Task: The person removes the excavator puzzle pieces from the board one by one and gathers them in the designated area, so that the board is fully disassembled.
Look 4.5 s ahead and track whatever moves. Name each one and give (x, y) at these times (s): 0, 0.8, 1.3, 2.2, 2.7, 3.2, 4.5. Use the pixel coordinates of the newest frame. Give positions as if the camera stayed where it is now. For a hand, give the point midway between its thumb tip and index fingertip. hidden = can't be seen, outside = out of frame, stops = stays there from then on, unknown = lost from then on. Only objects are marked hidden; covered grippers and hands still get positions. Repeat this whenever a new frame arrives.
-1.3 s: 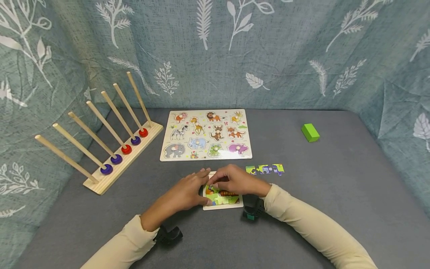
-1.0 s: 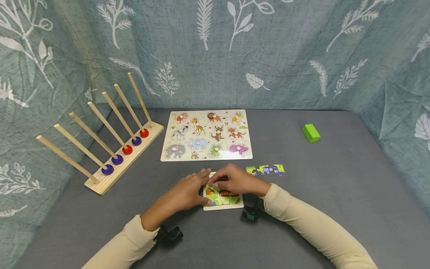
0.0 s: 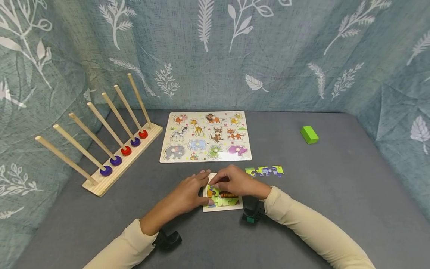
orange and green jigsaw piece: (213, 191) (236, 178) (250, 178) (254, 186) stops
purple cab center jigsaw piece: (224, 194) (224, 194) (224, 194) (224, 194) (224, 194) (224, 194) (225, 186)
left hand: (204, 188) (213, 199) (213, 205) (208, 206) (207, 208) stops
right hand: (204, 184) (229, 172) (240, 172) (244, 180) (237, 177) (217, 180) (213, 179)

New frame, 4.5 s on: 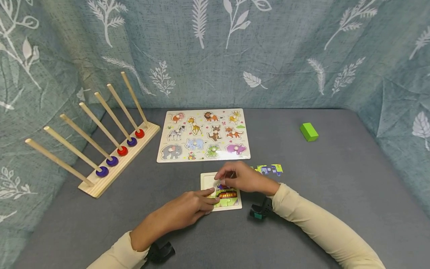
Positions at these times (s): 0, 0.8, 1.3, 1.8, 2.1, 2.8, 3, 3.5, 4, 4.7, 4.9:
purple cab center jigsaw piece: (222, 188) (224, 185) (232, 180) (241, 176) (247, 176) (261, 180) (263, 181) (266, 184) stops
left hand: (203, 209) (204, 209) (209, 203) stops
right hand: (210, 180) (213, 178) (219, 171) (229, 168) (236, 168) (249, 170) (252, 173) (255, 176) (255, 176) (255, 172) (252, 172)

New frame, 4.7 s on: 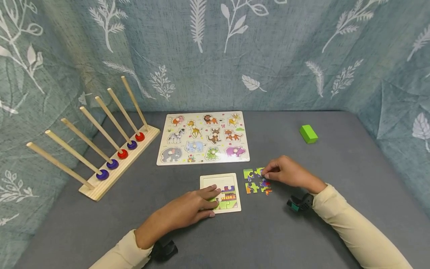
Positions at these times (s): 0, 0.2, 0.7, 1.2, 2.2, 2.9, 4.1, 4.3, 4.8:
purple and red jigsaw piece: (230, 191) (230, 191) (230, 191) (230, 191) (229, 191) (229, 190) (231, 189) (233, 188) (243, 186)
right hand: (255, 174) (251, 174) (237, 176) (228, 178) (219, 183) (216, 181) (220, 185) (222, 183) (232, 180)

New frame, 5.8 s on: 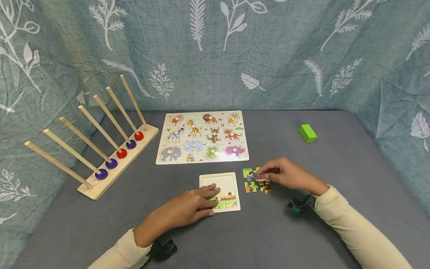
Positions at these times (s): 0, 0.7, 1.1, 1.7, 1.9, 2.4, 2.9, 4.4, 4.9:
purple and red jigsaw piece: (263, 180) (272, 181) (275, 183) stops
right hand: (251, 174) (261, 175) (264, 179) (267, 179) (265, 177) (259, 174) (242, 177) (207, 191) (204, 190)

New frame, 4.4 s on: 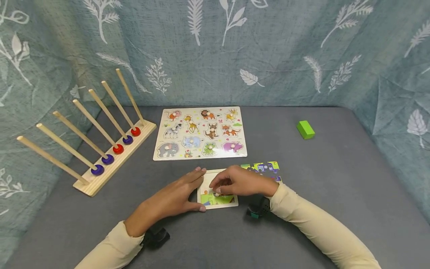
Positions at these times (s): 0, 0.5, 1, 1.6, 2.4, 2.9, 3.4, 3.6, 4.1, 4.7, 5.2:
green and blue corner jigsaw piece: (207, 199) (207, 199) (207, 198) (207, 199) (208, 199) (208, 198) (208, 199) (211, 197) (223, 189) (237, 191) (248, 195)
left hand: (198, 191) (199, 189) (199, 190) (199, 190) (199, 190) (199, 189) (202, 194) (203, 198) stops
right hand: (205, 188) (201, 187) (200, 188) (198, 188) (197, 188) (198, 191) (198, 191) (201, 187) (213, 179) (226, 182) (236, 187)

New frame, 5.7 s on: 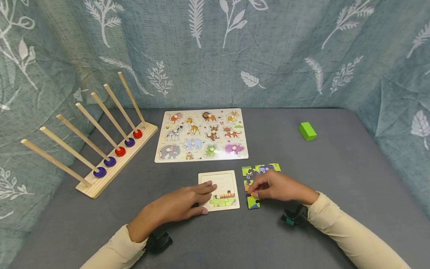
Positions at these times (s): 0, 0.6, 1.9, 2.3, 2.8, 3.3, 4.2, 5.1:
green edge jigsaw piece: (220, 201) (220, 201) (220, 201) (220, 201) (220, 201) (218, 201) (218, 202) (228, 194)
right hand: (242, 193) (243, 192) (223, 195) (216, 196) (215, 195) (214, 193) (210, 196) (222, 187)

